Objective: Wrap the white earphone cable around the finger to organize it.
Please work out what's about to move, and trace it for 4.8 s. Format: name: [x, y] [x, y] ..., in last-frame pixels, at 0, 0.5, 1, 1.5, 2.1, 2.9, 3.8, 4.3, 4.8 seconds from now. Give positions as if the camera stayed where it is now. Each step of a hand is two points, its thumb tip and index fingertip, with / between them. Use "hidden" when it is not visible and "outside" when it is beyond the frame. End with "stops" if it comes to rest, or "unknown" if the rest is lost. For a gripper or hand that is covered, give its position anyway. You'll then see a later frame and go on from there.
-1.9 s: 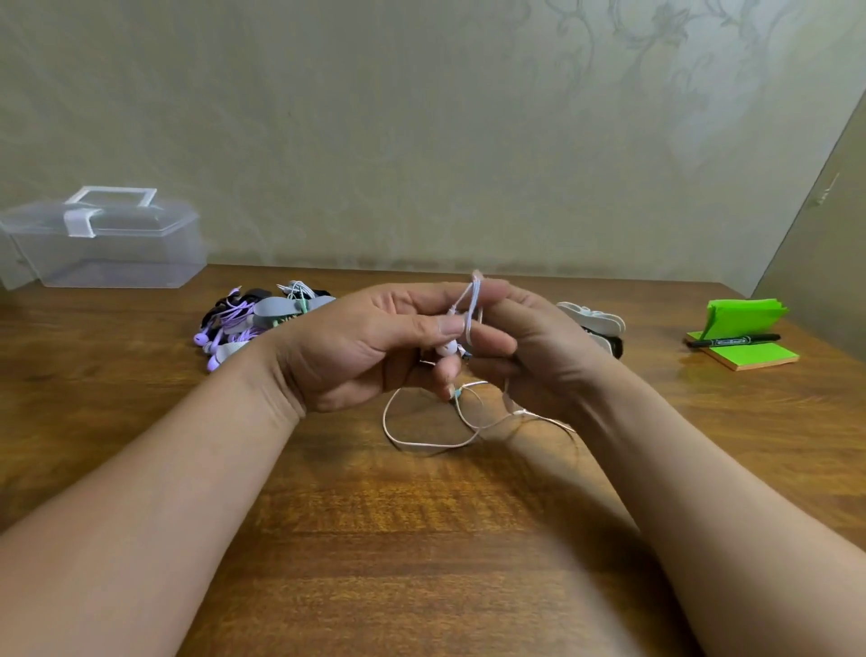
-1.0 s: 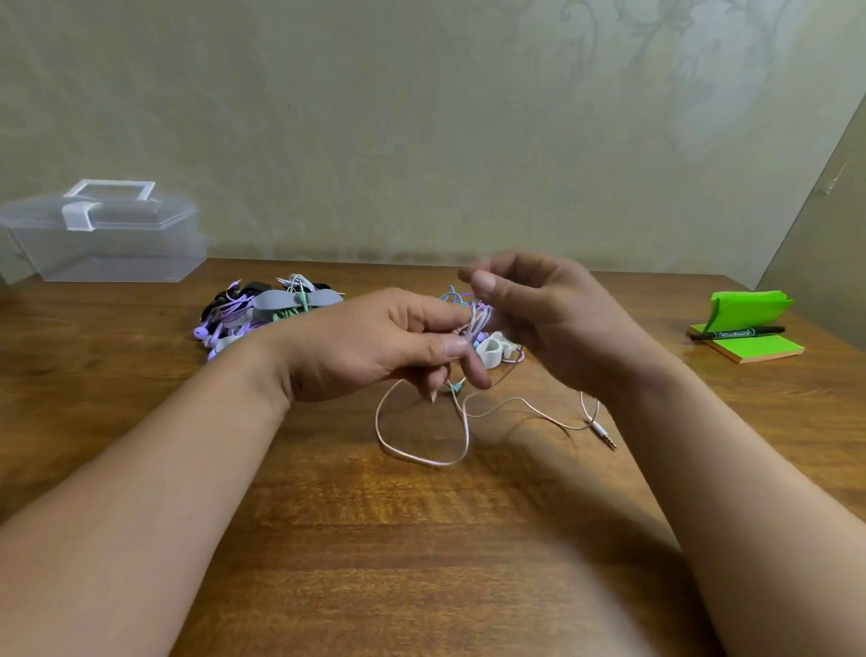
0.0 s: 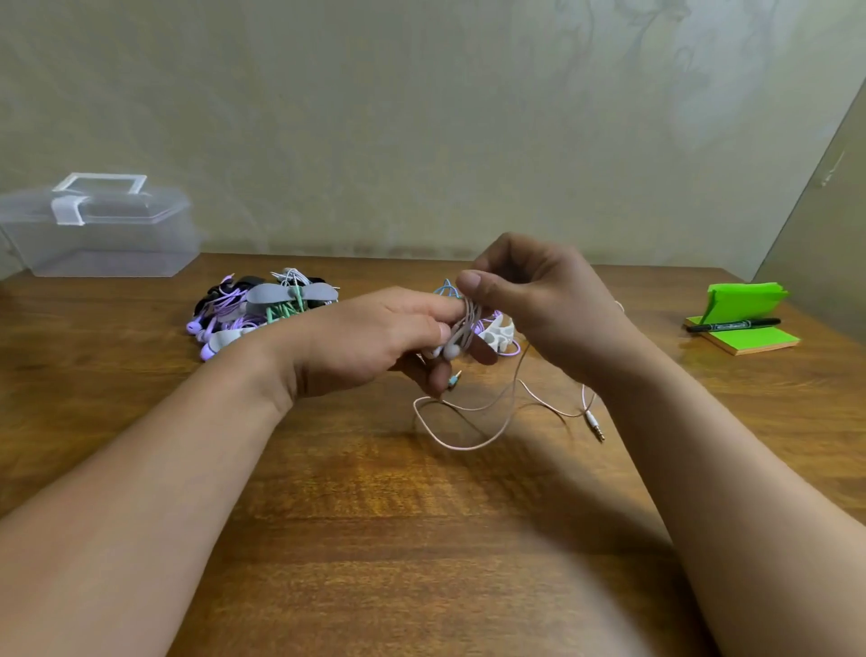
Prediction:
white earphones: [463, 328] [476, 328] [467, 288] [408, 257] [459, 313] [423, 286] [458, 314] [417, 267] [449, 323]
left hand: [444, 330]/[455, 356] [462, 336]/[492, 360] [462, 288]/[489, 263] [410, 268]/[419, 254] [454, 328]/[478, 323] [419, 302]/[432, 275] [453, 335]/[486, 308] [418, 280]/[431, 256] [453, 346]/[471, 344]
right hand: [463, 280]/[478, 291] [470, 284]/[482, 297] [454, 309]/[456, 324] [429, 300]/[429, 324] [472, 280]/[470, 294] [437, 312]/[446, 339] [490, 282]/[479, 290] [436, 310]/[442, 339] [466, 288]/[464, 293]

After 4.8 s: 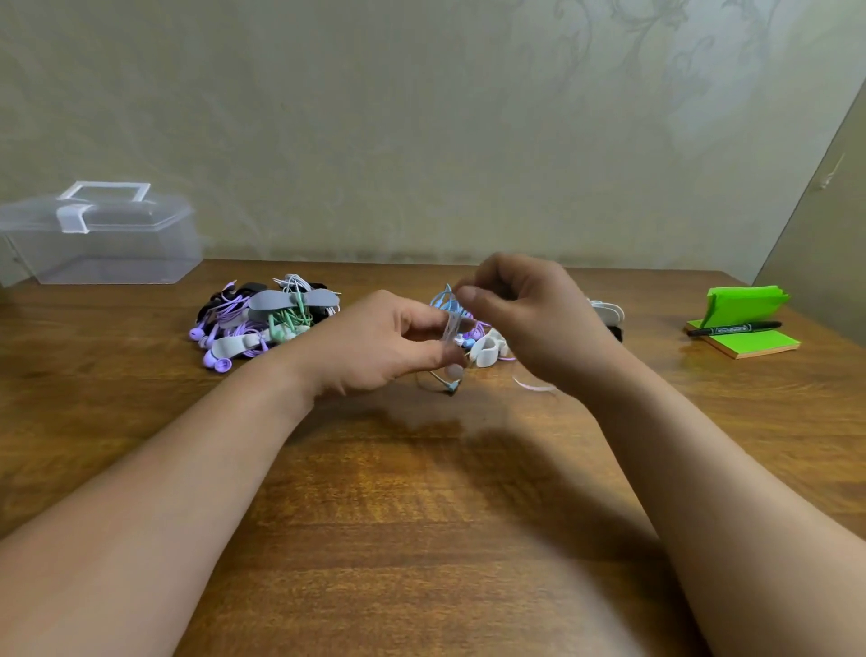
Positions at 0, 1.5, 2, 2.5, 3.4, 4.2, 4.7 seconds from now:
white earphones: [451, 329] [465, 315] [414, 275] [464, 321] [428, 268] [429, 302] [437, 310]
black cable clip: [592, 355] [592, 355] [592, 355] [592, 355] [592, 355] [592, 355] [564, 347]
left hand: [455, 352]/[472, 350] [459, 333]/[482, 320] [420, 293]/[423, 266] [464, 330]/[487, 335] [434, 279]/[442, 252] [436, 296]/[448, 313] [430, 303]/[435, 315]
right hand: [467, 294]/[466, 299] [482, 280]/[476, 303] [428, 330]/[429, 356] [473, 280]/[473, 301] [439, 305]/[441, 302] [455, 286]/[432, 296] [476, 280]/[467, 295]

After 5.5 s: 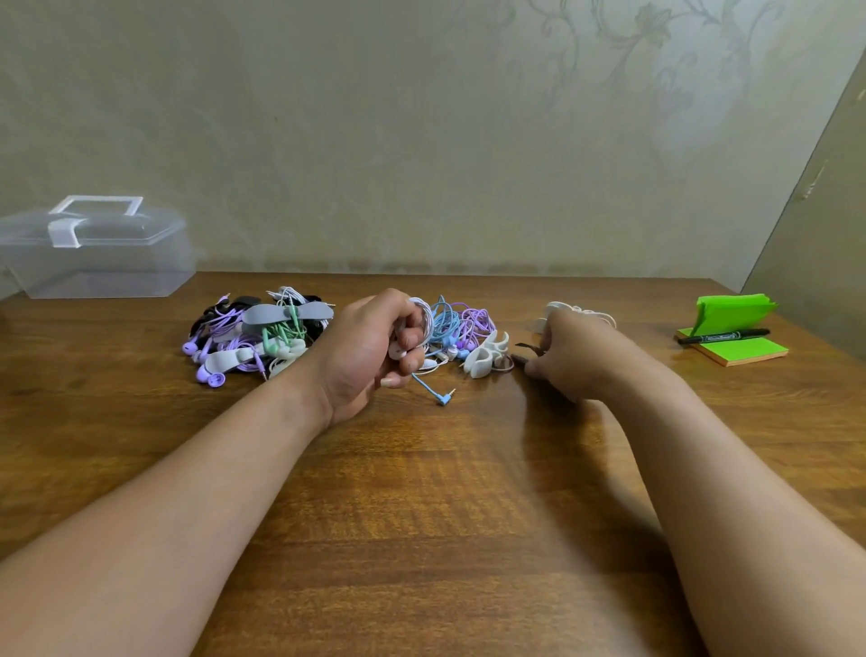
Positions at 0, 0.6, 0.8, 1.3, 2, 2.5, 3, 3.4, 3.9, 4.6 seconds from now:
white earphones: [417, 324] [398, 308] [408, 310] [422, 295] [431, 289] [404, 344] [431, 328] [437, 322] [415, 345] [416, 345]
black cable clip: [529, 351] [457, 327] [457, 333] [455, 333] [464, 299] [430, 308] [462, 292] [473, 288] [438, 315] [448, 311]
left hand: [410, 313]/[412, 326] [399, 299]/[400, 313] [403, 303]/[408, 314] [419, 300]/[416, 317] [463, 296]/[438, 319] [406, 270]/[435, 315] [412, 306]/[446, 310] [445, 301]/[469, 302] [428, 331]/[461, 314] [428, 319]/[458, 317]
right hand: [530, 365]/[548, 356] [445, 313]/[449, 332] [442, 320]/[449, 337] [440, 315]/[442, 337] [468, 289]/[444, 300] [422, 319]/[421, 305] [451, 302]/[446, 313] [461, 285]/[446, 297] [438, 317]/[443, 320] [441, 315]/[445, 318]

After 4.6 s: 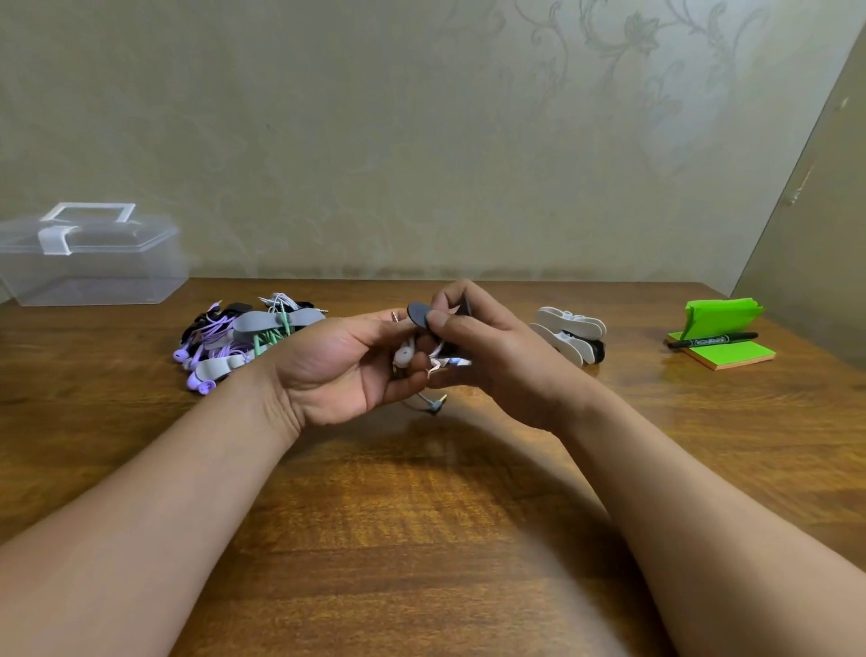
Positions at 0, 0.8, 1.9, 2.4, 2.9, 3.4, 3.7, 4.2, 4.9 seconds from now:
white earphones: [407, 351] [410, 363] [411, 362] [417, 349] [424, 355] [419, 339] [423, 350] [426, 358] [436, 335]
black cable clip: [437, 318] [430, 327] [442, 356] [448, 344] [452, 348] [443, 314] [439, 319] [432, 336] [447, 317]
left hand: [419, 324]/[449, 323] [422, 342]/[442, 335] [422, 341]/[438, 346] [416, 322]/[418, 333] [418, 332]/[422, 341] [419, 317]/[420, 325] [424, 328]/[434, 332] [410, 340]/[418, 336] [417, 315]/[441, 323]
right hand: [432, 321]/[436, 324] [421, 317]/[429, 335] [438, 337]/[447, 338] [432, 320]/[437, 335] [426, 333]/[423, 349] [433, 329]/[433, 326] [429, 343]/[431, 333] [446, 337]/[444, 338] [462, 318]/[447, 319]

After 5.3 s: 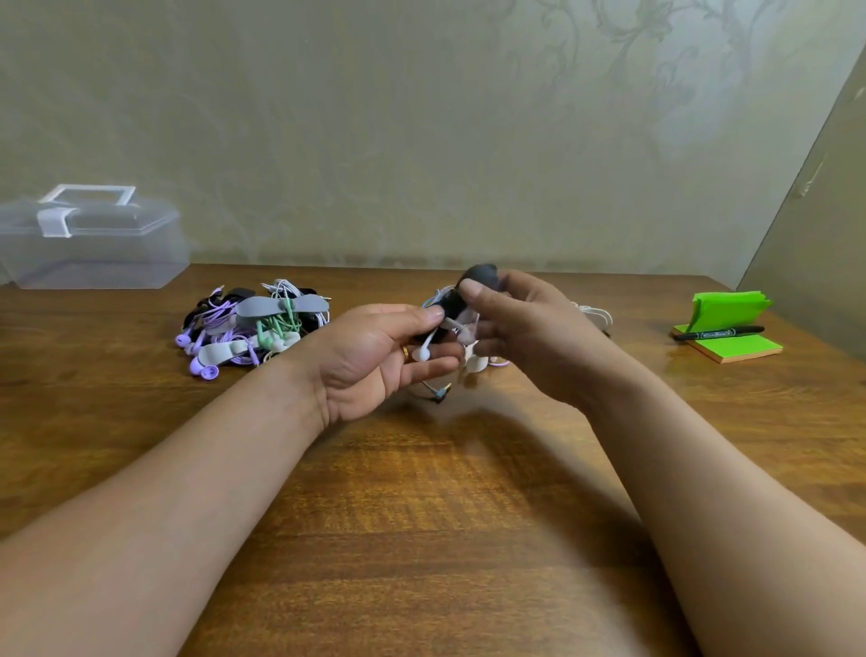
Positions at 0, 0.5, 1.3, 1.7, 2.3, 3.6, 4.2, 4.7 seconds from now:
white earphones: [447, 317] [431, 305] [410, 306] [416, 291] [422, 284] [391, 284] [411, 318] [422, 329]
black cable clip: [457, 298] [440, 294] [392, 297] [397, 287] [404, 280] [366, 279] [404, 298] [428, 316]
left hand: [439, 317]/[458, 324] [429, 315]/[435, 317] [416, 324]/[418, 313] [419, 311]/[418, 298] [422, 296]/[422, 289] [413, 298]/[400, 271] [425, 287]/[452, 300] [427, 320]/[467, 316]
right hand: [465, 292]/[460, 300] [450, 314]/[440, 325] [438, 326]/[443, 327] [441, 319]/[448, 321] [441, 315]/[441, 322] [417, 332]/[411, 331] [433, 315]/[430, 308] [449, 301]/[447, 305]

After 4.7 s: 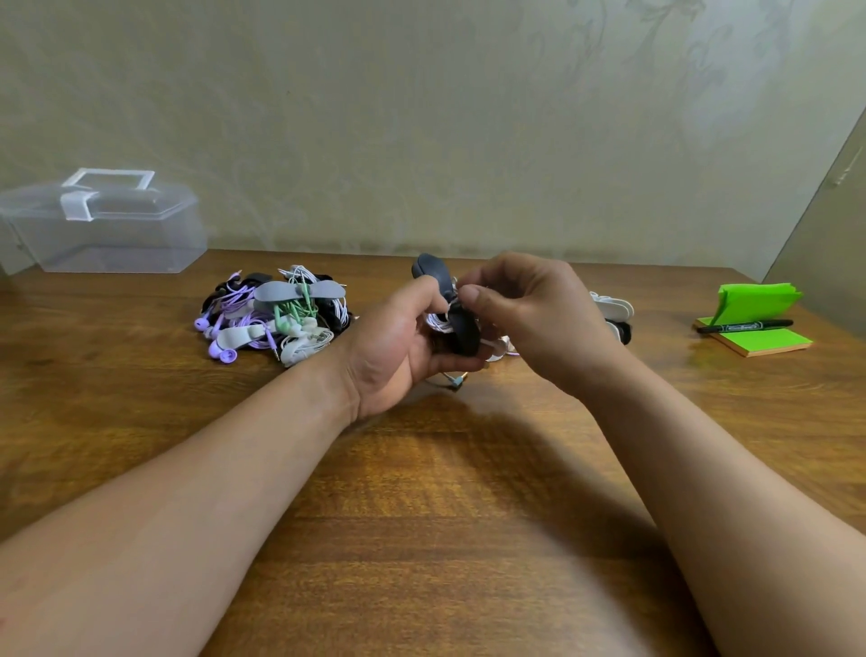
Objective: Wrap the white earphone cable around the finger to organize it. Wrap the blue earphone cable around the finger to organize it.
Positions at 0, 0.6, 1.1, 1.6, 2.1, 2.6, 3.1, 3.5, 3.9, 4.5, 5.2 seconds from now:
white earphones: [442, 318] [443, 329] [436, 316] [431, 291] [309, 231] [298, 272] stops
black cable clip: [449, 305] [450, 325] [441, 313] [440, 290] [308, 229] [290, 252] [274, 272] stops
blue earphones: hidden hidden hidden hidden hidden hidden [454, 304] [454, 304] [454, 304] [448, 303] [521, 227]
curled white cable clip bundle: hidden hidden hidden hidden hidden hidden [497, 339] [502, 337] [544, 332] [544, 329] [544, 324]
left hand: [446, 309]/[487, 306] [447, 276]/[491, 324] [433, 273]/[480, 306] [411, 253]/[468, 300] [185, 235]/[215, 229] [237, 216]/[265, 219] [445, 334]/[442, 326] [446, 353]/[457, 345] [415, 326]/[426, 312] [424, 330]/[429, 329] [435, 252]/[443, 252]
right hand: [469, 291]/[467, 294] [465, 301]/[467, 308] [475, 281]/[480, 280] [452, 307]/[460, 301] [336, 241]/[342, 238] [367, 237]/[354, 236] [563, 313]/[532, 297] [479, 354]/[482, 333] [526, 347]/[526, 323] [433, 303]/[444, 293] [551, 216]/[531, 225]

